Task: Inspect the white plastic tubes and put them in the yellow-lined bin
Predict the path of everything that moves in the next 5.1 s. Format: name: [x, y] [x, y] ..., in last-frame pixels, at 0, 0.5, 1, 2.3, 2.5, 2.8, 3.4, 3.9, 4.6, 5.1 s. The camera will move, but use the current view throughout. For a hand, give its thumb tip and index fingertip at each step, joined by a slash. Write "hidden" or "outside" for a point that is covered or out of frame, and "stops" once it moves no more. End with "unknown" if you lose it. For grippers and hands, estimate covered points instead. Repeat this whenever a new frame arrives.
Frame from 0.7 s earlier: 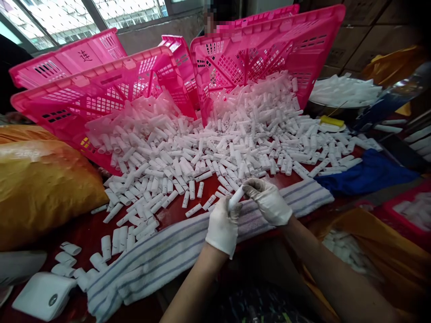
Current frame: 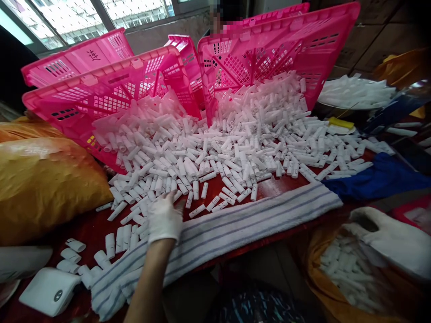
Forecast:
white plastic tube: hidden hidden [226, 198] [248, 202] [250, 205] hidden hidden hidden hidden hidden
left hand: [188, 200]/[183, 191] [195, 202]/[193, 187] [225, 196]/[216, 196] [246, 208]/[247, 217] unknown

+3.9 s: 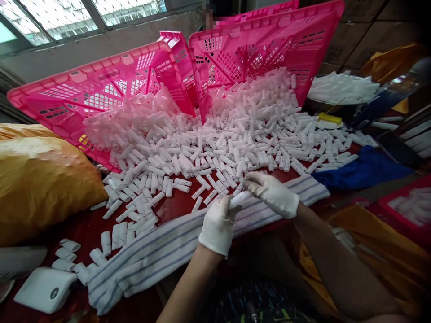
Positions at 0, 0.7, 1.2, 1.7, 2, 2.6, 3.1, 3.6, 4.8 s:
white plastic tube: hidden hidden hidden hidden [194, 187] [227, 192] [259, 205] hidden hidden
left hand: [239, 206]/[238, 198] [245, 203]/[245, 206] [214, 196]/[214, 191] [203, 192]/[203, 185] [203, 184]/[199, 182] [225, 194]/[229, 204] [255, 198]/[266, 219] [196, 193]/[200, 188] [235, 198]/[230, 192]
right hand: [238, 185]/[244, 190] [245, 194]/[248, 189] unknown

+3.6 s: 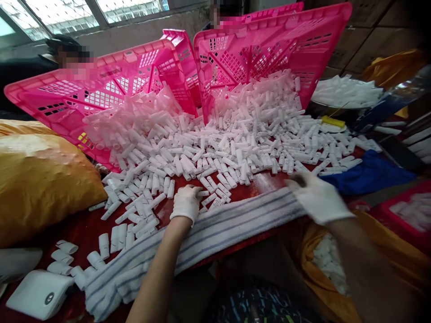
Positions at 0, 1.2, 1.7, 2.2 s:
white plastic tube: hidden [237, 196] [273, 200] hidden
left hand: [198, 196]/[201, 190] [239, 202]/[234, 195] [227, 201]/[226, 199] [203, 193]/[200, 191]
right hand: [286, 181]/[290, 180] [243, 182]/[242, 183] [289, 190]/[283, 190] [239, 181]/[239, 175]

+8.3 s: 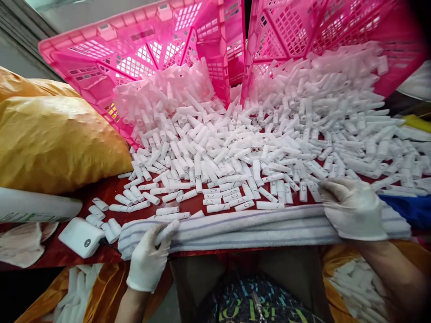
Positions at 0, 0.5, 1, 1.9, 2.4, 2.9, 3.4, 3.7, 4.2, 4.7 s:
white plastic tube: hidden [213, 224] [235, 200] [255, 207] hidden hidden hidden hidden hidden hidden
white plastic tube: hidden hidden hidden hidden hidden [214, 200] [239, 197] [236, 195] [255, 209] [267, 216]
striped white towel: [256, 227] [257, 238] stops
left hand: [172, 233]/[167, 226] [214, 229]/[214, 220] [237, 202]/[232, 193] [265, 208]/[258, 205] [216, 207]/[215, 203] [213, 205]/[213, 198] [238, 205]/[233, 198] [239, 202]/[237, 197] [250, 209]/[258, 223] [263, 220]/[270, 228]
right hand: [313, 190]/[310, 185] [248, 190]/[241, 193] unknown

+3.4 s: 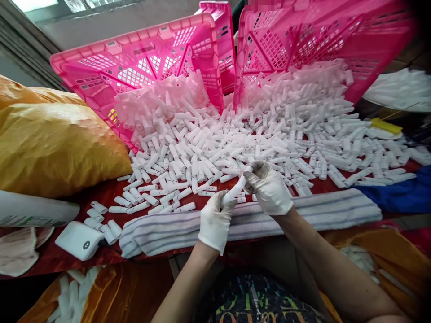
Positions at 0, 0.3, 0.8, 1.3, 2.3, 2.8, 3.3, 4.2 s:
white plastic tube: [235, 190] [232, 188] [250, 199] [260, 204] hidden hidden hidden hidden
left hand: [235, 198]/[230, 194] [235, 194]/[234, 191] [245, 198]/[253, 213] [256, 206]/[263, 216] [211, 200]/[211, 195] [279, 201]/[278, 194] [271, 199]/[267, 193] [263, 196]/[259, 196]
right hand: [244, 171]/[253, 169] [240, 181]/[239, 179] [258, 192]/[256, 190] [268, 194]/[268, 194] unknown

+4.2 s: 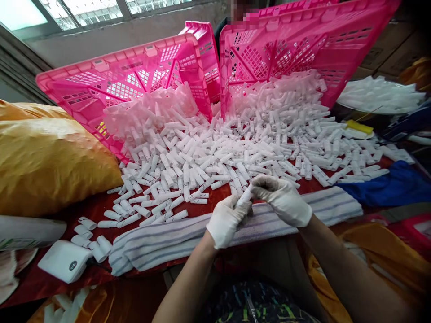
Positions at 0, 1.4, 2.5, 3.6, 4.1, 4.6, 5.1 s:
white plastic tube: [244, 197] [261, 197] hidden hidden hidden hidden hidden
white plastic tube: hidden hidden hidden [218, 199] [228, 196] [229, 198] [237, 202]
left hand: [251, 200]/[248, 200] [259, 200]/[261, 202] [180, 212]/[181, 210] [224, 198]/[213, 194] [227, 198]/[223, 194] [228, 197]/[229, 200] [239, 201]/[243, 214]
right hand: [249, 188]/[253, 186] [270, 194]/[272, 187] unknown

